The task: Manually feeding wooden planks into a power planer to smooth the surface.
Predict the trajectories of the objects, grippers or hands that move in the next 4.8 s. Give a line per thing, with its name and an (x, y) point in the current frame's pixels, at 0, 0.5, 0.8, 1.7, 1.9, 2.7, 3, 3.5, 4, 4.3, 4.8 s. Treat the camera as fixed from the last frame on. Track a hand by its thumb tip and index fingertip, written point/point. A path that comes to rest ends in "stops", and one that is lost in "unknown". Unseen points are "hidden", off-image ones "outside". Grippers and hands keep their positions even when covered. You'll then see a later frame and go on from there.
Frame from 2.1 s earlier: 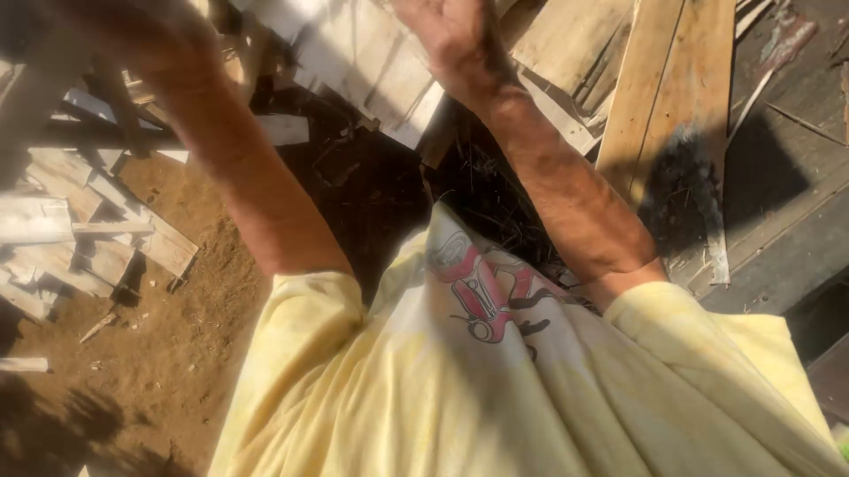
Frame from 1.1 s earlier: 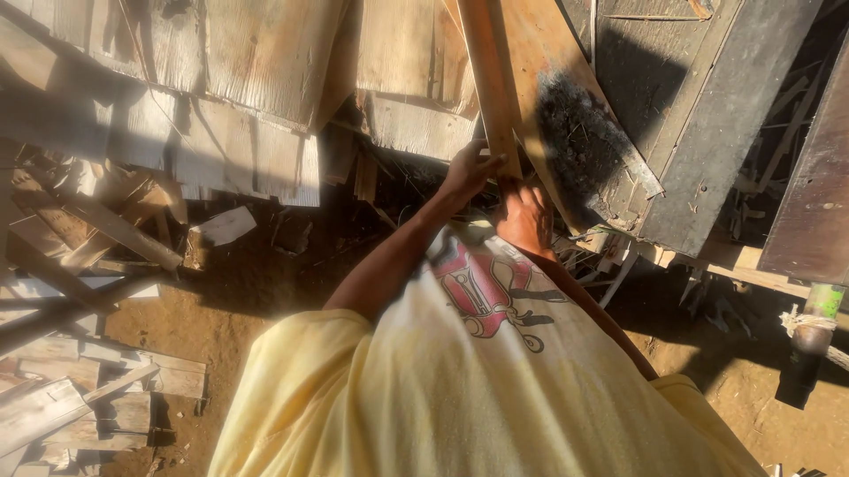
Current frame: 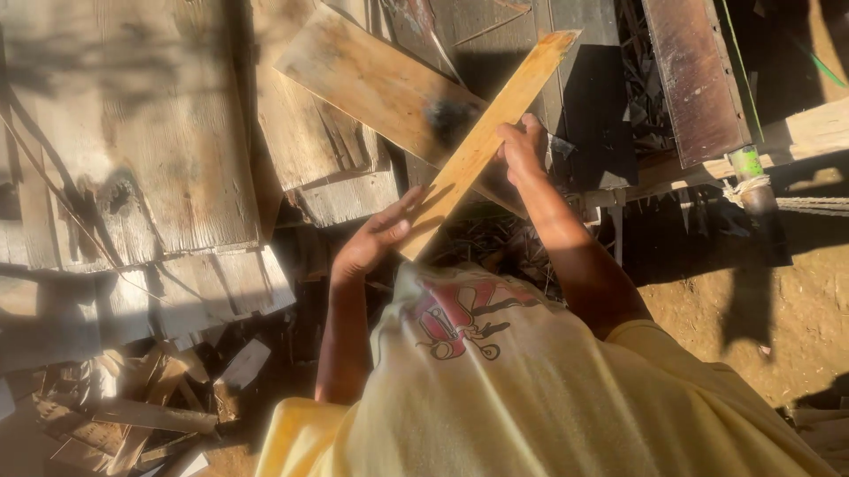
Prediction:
narrow wooden veneer strip: (488, 143) (535, 121) (509, 130) (546, 104) (540, 98) (542, 110) (515, 174) outside hidden hidden hidden
wide veneer sheet with dark notched end: (378, 87) (378, 87) (378, 87) (378, 87) (378, 87) (378, 87) (378, 87) (378, 87) (378, 87) (438, 102) (551, 86)
green cutter blade lever with roped handle: (703, 86) (703, 86) (703, 86) (756, 124) (833, 105) (745, 73) stops
left hand: (415, 227)/(422, 190) (454, 186)/(453, 173) (387, 146)/(382, 145) (444, 105)/(447, 105) (436, 104)/(438, 103) (431, 109)/(410, 118) (428, 170)/(415, 168) (138, 397)/(122, 386) (399, 230)/(391, 222) (441, 140)/(419, 141) (519, 101)/(513, 82)
right hand: (500, 125)/(511, 114) (570, 112)/(577, 99) (617, 166)/(600, 159) (728, 236)/(738, 208) (805, 221)/(812, 201) (732, 199)/(702, 190) (609, 184)/(607, 168) (354, 277)/(335, 225) (516, 219)/(520, 176) (544, 202)/(534, 188) (608, 215)/(615, 187)

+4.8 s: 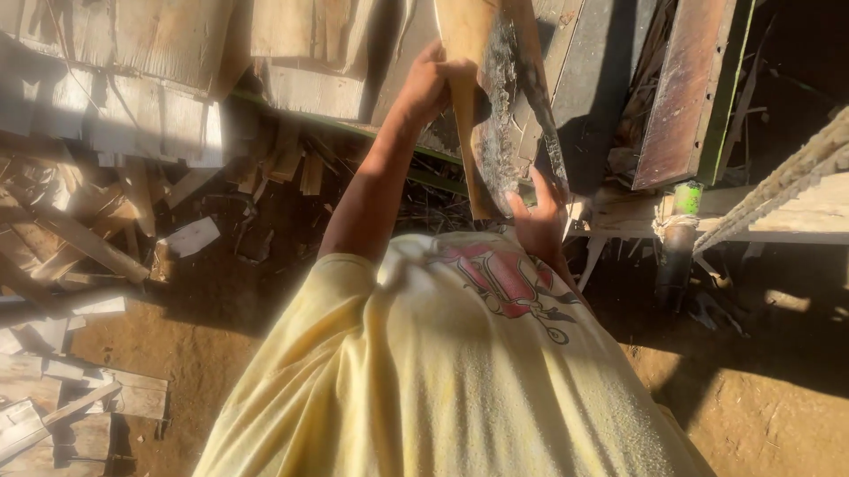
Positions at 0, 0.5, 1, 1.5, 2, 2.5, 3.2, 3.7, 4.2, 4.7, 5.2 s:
wide veneer sheet with dark notched end: (484, 46) (567, 77) (545, 84) (536, 88) (550, 93) (505, 57) (509, 93) (526, 85) (544, 92) (551, 100) (552, 110)
green cutter blade lever with roped handle: (700, 99) (700, 99) (653, 111) (654, 112) (655, 115) (659, 119) (656, 117) (651, 125) (630, 127) (619, 123) (607, 140)
left hand: (461, 58)/(464, 39) (531, 126)/(528, 127) (512, 143)/(502, 102) (499, 138)/(492, 115) (512, 134)/(509, 109) (558, 100)/(556, 68) (469, 125)/(459, 101) (493, 79)/(499, 69) (510, 76)/(511, 56) (512, 68)/(510, 61) (511, 77)/(513, 59)
right hand: (505, 195)/(523, 172) (535, 228)/(545, 221) (627, 241)/(619, 225) (623, 239)/(626, 218) (620, 236)/(624, 219) (624, 243)/(633, 218) (621, 236)/(627, 217) (614, 243)/(628, 219) (585, 243)/(609, 218) (575, 232)/(602, 211) (555, 245)/(574, 230)

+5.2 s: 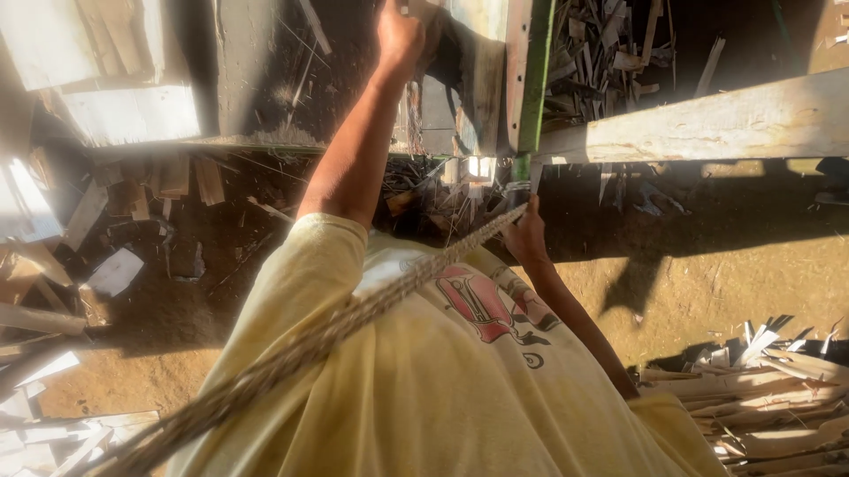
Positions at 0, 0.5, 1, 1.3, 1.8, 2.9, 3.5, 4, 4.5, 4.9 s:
wide veneer sheet with dark notched end: (467, 33) (426, 31) (401, 49) (396, 56) (391, 70) (415, 93) (399, 78) (430, 57) (429, 56) (459, 30)
green cutter blade lever with roped handle: (531, 82) (547, 83) (565, 100) (579, 104) (575, 100) (575, 100) (575, 100) (573, 87) (588, 97) (576, 95)
thin wood sliver: hidden (503, 91) (503, 91) (503, 91) (503, 91) (522, 156) (497, 104) hidden hidden hidden
left hand: (402, 18)/outside (356, 36)/(355, 4) (475, 133)/(465, 110) (438, 109)/(419, 79) (402, 133)/(378, 113) (439, 164)/(434, 158) (410, 200)/(408, 198) (449, 165)/(435, 155) (407, 102)/(374, 87) (411, 66)/(393, 24)
right hand: (503, 213)/(519, 190) (524, 215)/(543, 195) (545, 234)/(565, 211) (577, 217)/(541, 197) (441, 136)/(446, 130) (479, 159)/(478, 160) (544, 122)/(537, 119) (598, 180)/(562, 170) (557, 241)/(567, 210) (553, 243)/(562, 211)

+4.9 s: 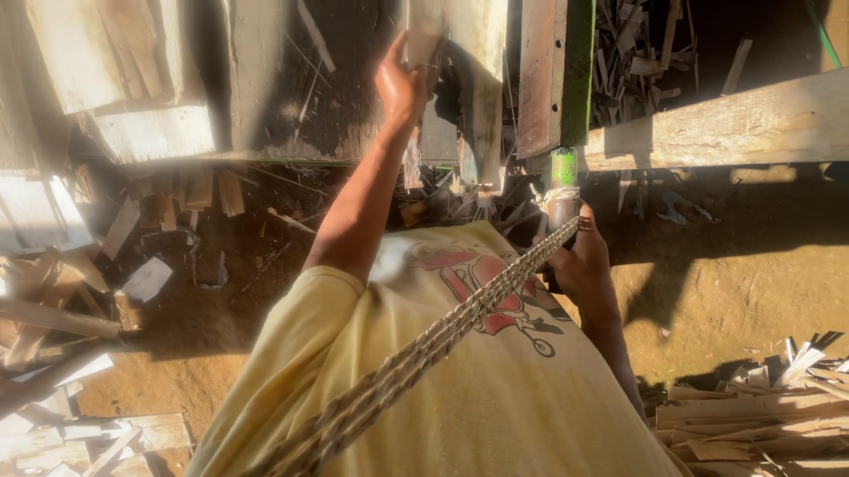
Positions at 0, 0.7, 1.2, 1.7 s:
wide veneer sheet with dark notched end: (462, 33) (474, 53) (479, 62) (418, 63)
green cutter blade lever with roped handle: (560, 82) (536, 95) (528, 104) (525, 103)
left hand: (416, 67)/(400, 28) (420, 51)/(413, 30) (423, 50)/(417, 32) (357, 61)/(337, 21)
right hand: (544, 235)/(554, 203) (523, 228)/(546, 197) (508, 223)/(524, 204) (509, 225)/(531, 204)

